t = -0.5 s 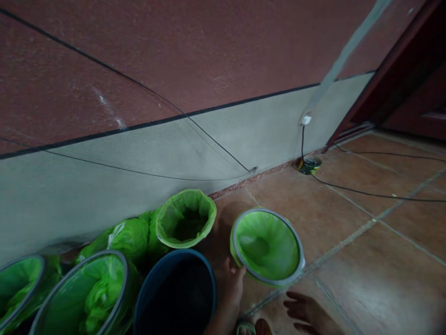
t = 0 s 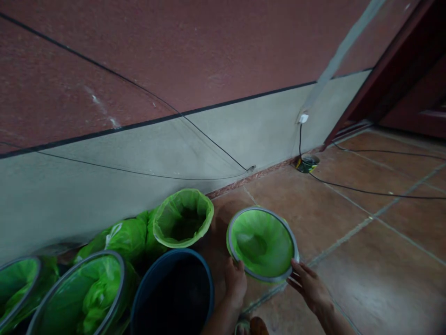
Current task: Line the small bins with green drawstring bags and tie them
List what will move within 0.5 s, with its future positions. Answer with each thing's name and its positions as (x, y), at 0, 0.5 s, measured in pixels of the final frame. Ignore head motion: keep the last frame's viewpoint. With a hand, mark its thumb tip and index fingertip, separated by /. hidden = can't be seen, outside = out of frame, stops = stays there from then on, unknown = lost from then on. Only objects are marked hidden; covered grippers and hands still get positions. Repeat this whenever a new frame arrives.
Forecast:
pale grey bin with green liner: (262, 245) (245, 217)
grey bin rim ring: (262, 244) (245, 213)
right hand: (292, 264)/(291, 267) (251, 233)/(254, 235)

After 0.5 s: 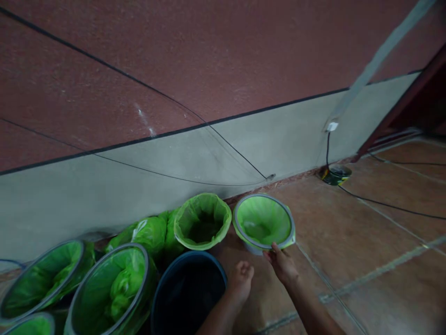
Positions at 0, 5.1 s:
left hand: (250, 270)/(253, 271) outside

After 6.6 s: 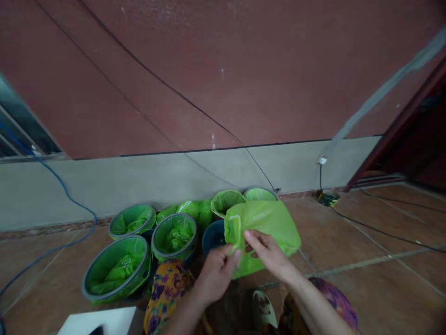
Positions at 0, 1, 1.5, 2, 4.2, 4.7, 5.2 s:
empty green drawstring bag: (263, 233) (351, 248) (290, 224) (268, 236) (270, 248) (274, 259) (280, 275)
left hand: (239, 251)/(241, 263) (269, 226)/(274, 223) (217, 222)/(218, 215) (218, 217)/(220, 220) (204, 222)/(204, 217) (202, 237)/(225, 244) (228, 263)/(229, 257)

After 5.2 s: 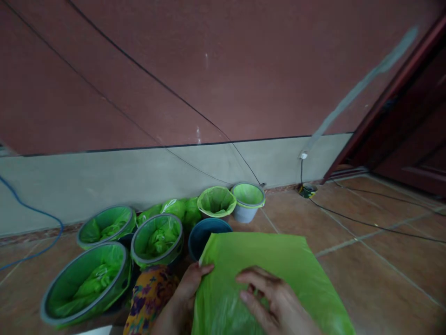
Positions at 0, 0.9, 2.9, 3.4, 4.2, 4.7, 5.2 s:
empty green drawstring bag: (268, 277) (271, 300) (278, 319) (292, 328) outside (316, 334) (306, 323)
left hand: (215, 268)/(217, 261) (220, 276)/(217, 267) unknown

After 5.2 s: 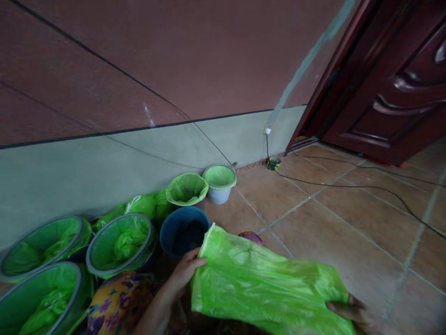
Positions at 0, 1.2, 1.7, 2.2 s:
empty green drawstring bag: (268, 287) (264, 290) (255, 292) (231, 265)
left hand: (211, 263)/(214, 256) (254, 290)/(254, 259) (231, 268)/(242, 274) (186, 260)/(189, 253)
right hand: (329, 300)/(316, 291) (292, 285)/(291, 285) (258, 289)/(253, 288) (260, 231)/(255, 226)

